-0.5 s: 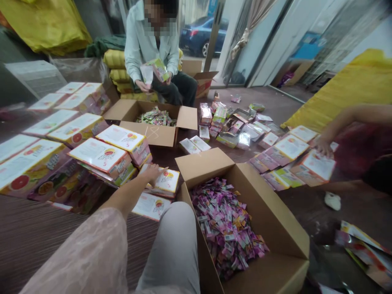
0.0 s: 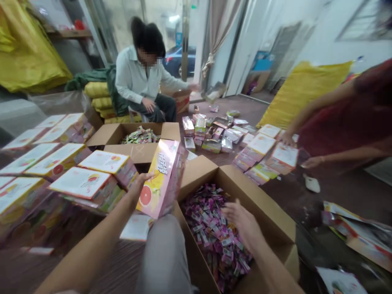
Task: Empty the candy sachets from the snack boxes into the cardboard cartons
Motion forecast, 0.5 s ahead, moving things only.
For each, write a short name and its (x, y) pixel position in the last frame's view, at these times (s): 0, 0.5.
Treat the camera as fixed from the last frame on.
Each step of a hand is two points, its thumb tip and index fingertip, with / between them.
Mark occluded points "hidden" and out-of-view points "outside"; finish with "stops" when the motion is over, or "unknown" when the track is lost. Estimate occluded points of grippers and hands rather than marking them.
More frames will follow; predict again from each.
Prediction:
pink and yellow grapefruit snack box: (162, 179) (232, 201)
right hand: (236, 200)/(229, 206) (250, 187)/(243, 190)

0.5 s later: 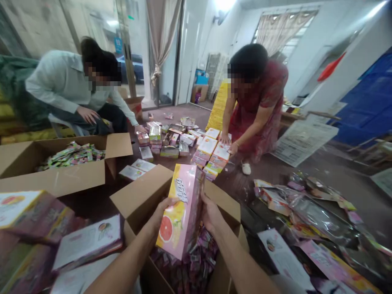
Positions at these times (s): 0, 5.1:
orange fruit snack box: (80, 278) outside
right hand: (198, 190)/(194, 193) (200, 232)/(201, 235)

